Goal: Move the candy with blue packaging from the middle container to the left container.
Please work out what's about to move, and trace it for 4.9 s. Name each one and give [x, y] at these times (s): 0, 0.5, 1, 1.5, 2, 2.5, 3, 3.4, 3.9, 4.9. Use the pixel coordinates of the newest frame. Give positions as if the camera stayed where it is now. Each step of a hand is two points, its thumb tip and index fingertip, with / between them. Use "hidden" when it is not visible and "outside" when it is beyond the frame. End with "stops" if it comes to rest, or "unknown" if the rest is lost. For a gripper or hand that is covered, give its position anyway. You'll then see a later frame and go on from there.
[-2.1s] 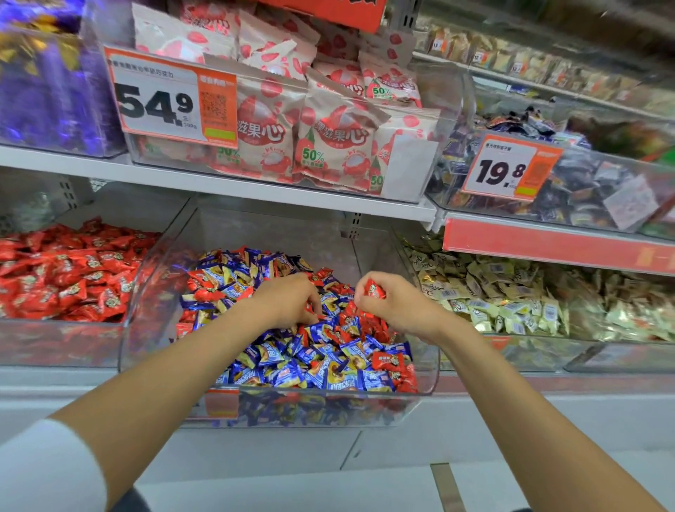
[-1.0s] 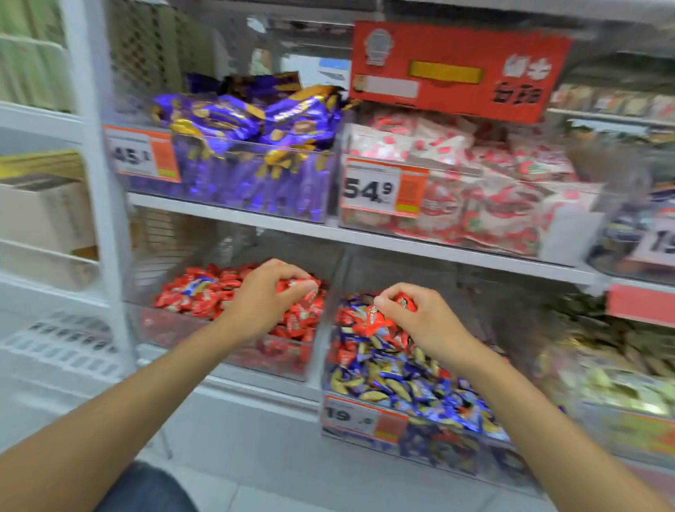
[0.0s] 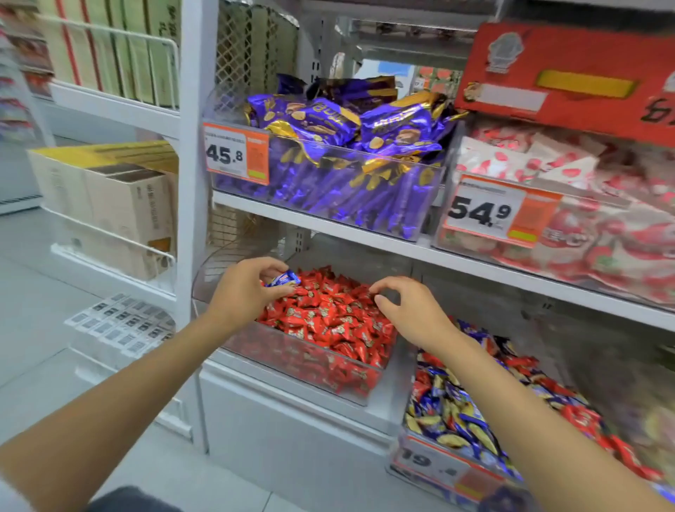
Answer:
blue wrapped candy: [283, 280] [489, 352] hidden hidden hidden hidden hidden hidden hidden hidden
red wrapped candy: hidden hidden outside outside outside [336, 330] hidden hidden hidden hidden
handful of red candies: hidden hidden hidden hidden hidden hidden hidden [474, 374] [495, 348] [640, 469]
handful of red candies: hidden hidden hidden hidden hidden hidden hidden hidden [560, 362] outside
left hand: [293, 290]/[289, 272] [514, 373]/[491, 341] [233, 474]/[219, 465] outside outside [357, 349]/[343, 323] [487, 342]/[486, 321] [480, 389]/[481, 372] [492, 346]/[509, 343] outside/[662, 501]
right hand: [376, 295]/[368, 291] [577, 389]/[563, 372] outside/[331, 502] outside outside [452, 471]/[445, 465] [618, 415]/[611, 401] [555, 376]/[537, 362] [544, 362]/[553, 372] outside

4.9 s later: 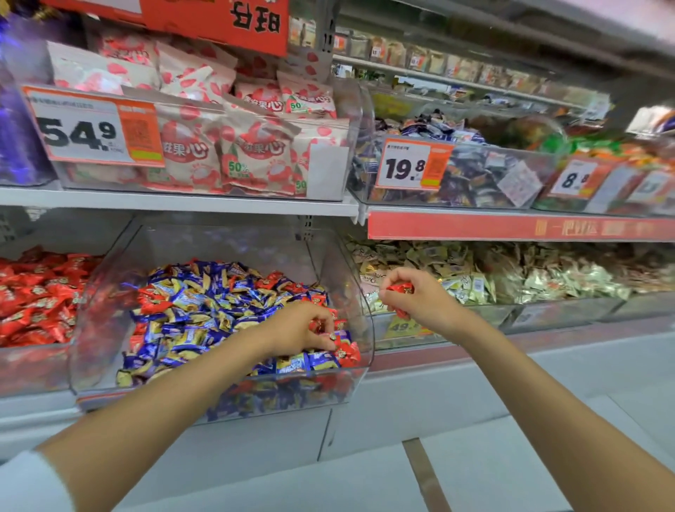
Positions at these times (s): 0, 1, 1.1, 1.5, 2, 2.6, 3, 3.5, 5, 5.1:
handful of red candies: [317, 325] [213, 281] [214, 280] [237, 279] [307, 318] [59, 263] outside hidden hidden hidden
handful of red candies: [400, 290] [291, 303] [285, 300] [316, 273] [348, 272] [169, 271] outside hidden hidden hidden
left hand: [338, 348]/[331, 340] [241, 284]/[233, 291] [241, 285]/[235, 291] [255, 278]/[259, 284] [321, 331]/[321, 326] [78, 265]/[73, 266] outside [167, 287]/[175, 254] [286, 336]/[291, 317] [277, 327]/[280, 309]
right hand: [379, 294]/[383, 296] [277, 320]/[281, 312] [276, 319]/[279, 309] [300, 290]/[293, 280] [337, 282]/[328, 274] [142, 291]/[142, 273] outside [285, 293]/[285, 276] [353, 327]/[351, 283] [352, 327]/[351, 282]

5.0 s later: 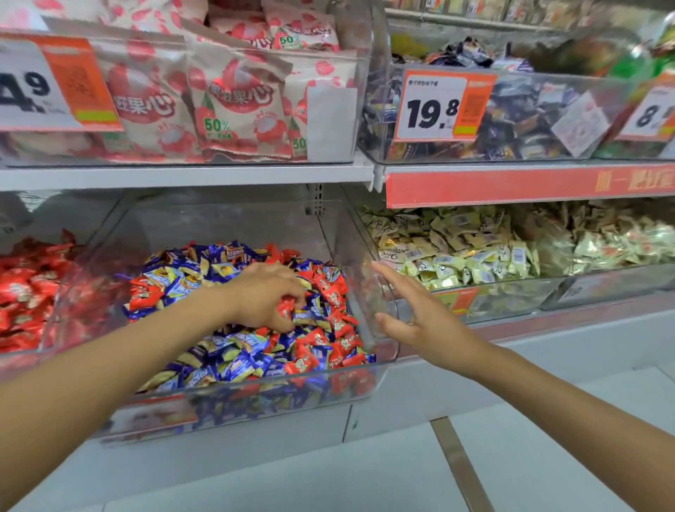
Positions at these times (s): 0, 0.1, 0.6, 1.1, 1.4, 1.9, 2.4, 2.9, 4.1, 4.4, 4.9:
handful of red candies: hidden hidden hidden [215, 285] [211, 265] [190, 267] [224, 291] [171, 252] [215, 258] [213, 248] [251, 258]
handful of red candies: hidden hidden hidden [276, 293] [298, 260] [300, 252] [280, 295] [287, 275] [264, 262] [274, 255] [309, 253]
left hand: [298, 324]/[302, 302] [287, 314]/[289, 294] [217, 290]/[227, 272] [222, 296]/[216, 283] [226, 276]/[230, 251] [209, 270]/[217, 258] [230, 299]/[238, 277] [181, 245]/[192, 254] [232, 267]/[218, 245] [226, 252]/[223, 225] [263, 269]/[270, 262]
right hand: [373, 314]/[368, 262] [372, 314]/[368, 261] [314, 275]/[294, 246] [271, 299]/[280, 304] [296, 270]/[285, 262] [288, 253]/[281, 256] [251, 315]/[270, 312] [261, 289]/[268, 289] [238, 279]/[257, 270] [258, 272]/[274, 261] [297, 259]/[295, 255]

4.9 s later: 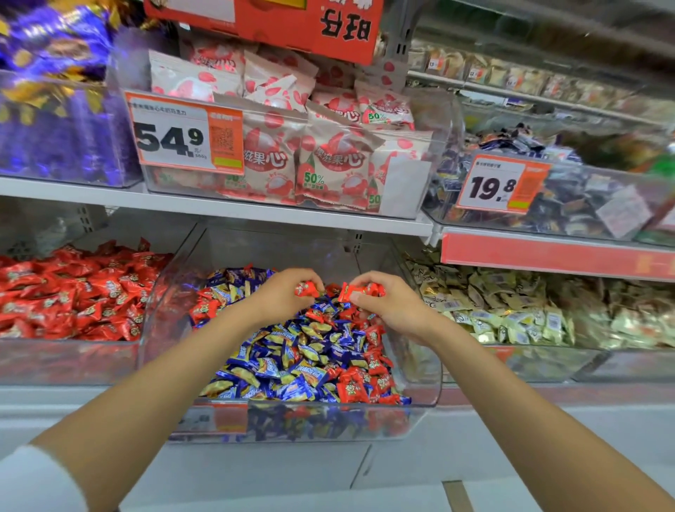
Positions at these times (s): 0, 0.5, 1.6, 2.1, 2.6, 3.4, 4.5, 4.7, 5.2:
handful of red candies: [307, 288] [294, 283] hidden hidden hidden hidden hidden hidden hidden
handful of red candies: hidden hidden hidden hidden [330, 335] [307, 346] [299, 354] [277, 324] [267, 349]
handful of red candies: hidden hidden hidden hidden [388, 310] [367, 356] [370, 345] [368, 344] [336, 351]
left hand: [316, 299]/[322, 294] [311, 293]/[305, 285] [154, 286]/[155, 252] [297, 316]/[298, 289] [356, 357]/[354, 346] [331, 363]/[331, 356] [308, 397]/[302, 365] [285, 355]/[280, 331] [271, 373]/[282, 364]
right hand: [351, 295]/[348, 291] [347, 299]/[344, 289] [273, 279]/[264, 271] [327, 321]/[327, 320] [379, 322]/[371, 307] [353, 372]/[364, 372] [354, 342]/[365, 358] [342, 353]/[354, 362] [305, 365]/[307, 365]

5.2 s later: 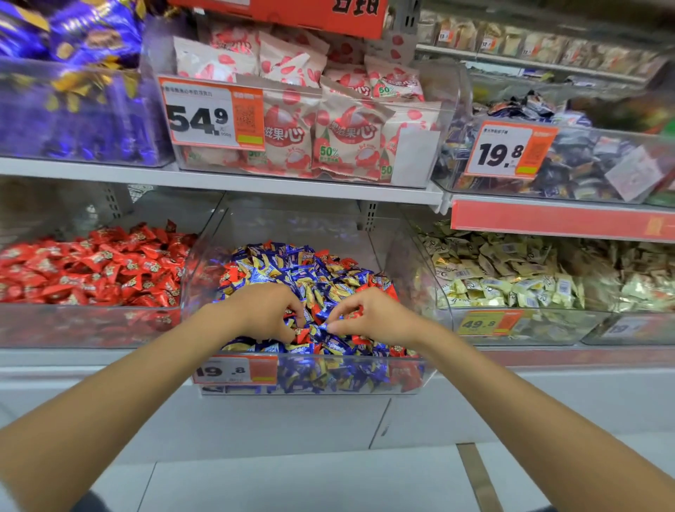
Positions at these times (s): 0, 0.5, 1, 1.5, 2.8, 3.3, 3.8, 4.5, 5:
handful of red candies: [290, 315] [291, 317] [293, 284] [281, 274] [321, 253] [287, 255] [156, 240] hidden hidden
handful of red candies: [353, 314] [325, 329] [364, 287] [339, 302] [377, 276] [383, 276] [260, 238] hidden hidden
left hand: [295, 335]/[304, 328] [307, 336]/[306, 328] [309, 288]/[315, 291] [301, 283]/[298, 283] [330, 255]/[325, 254] [298, 257]/[294, 257] [171, 243]/[159, 243] [67, 268]/[84, 224] [118, 240]/[136, 216]
right hand: [326, 326]/[327, 326] [314, 344]/[308, 338] [353, 291]/[342, 294] [325, 318]/[333, 310] [360, 279]/[369, 280] [363, 278]/[369, 288] [236, 244]/[235, 252] [100, 294]/[102, 222] [153, 231]/[158, 209]

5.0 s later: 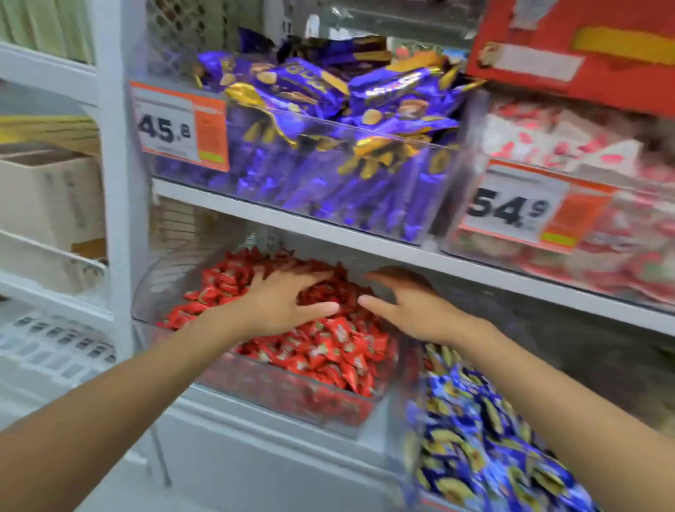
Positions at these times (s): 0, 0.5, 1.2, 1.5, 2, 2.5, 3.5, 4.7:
handful of red candies: hidden hidden hidden hidden hidden [505, 417] [514, 393] [504, 386]
handful of red candies: hidden hidden hidden hidden hidden hidden [637, 446] [665, 424]
left hand: [340, 307]/[333, 271] [450, 361]/[440, 316] [446, 356]/[438, 311] [448, 358]/[439, 311] [480, 360]/[442, 306] [529, 455]/[514, 423] [506, 385]/[528, 400] [521, 401]/[506, 396]
right hand: [359, 296]/[359, 269] [421, 369]/[417, 331] [530, 436]/[501, 372] [403, 413]/[394, 362] [584, 451]/[567, 412] [622, 448]/[604, 417] [605, 450]/[618, 449] [639, 412]/[615, 417]

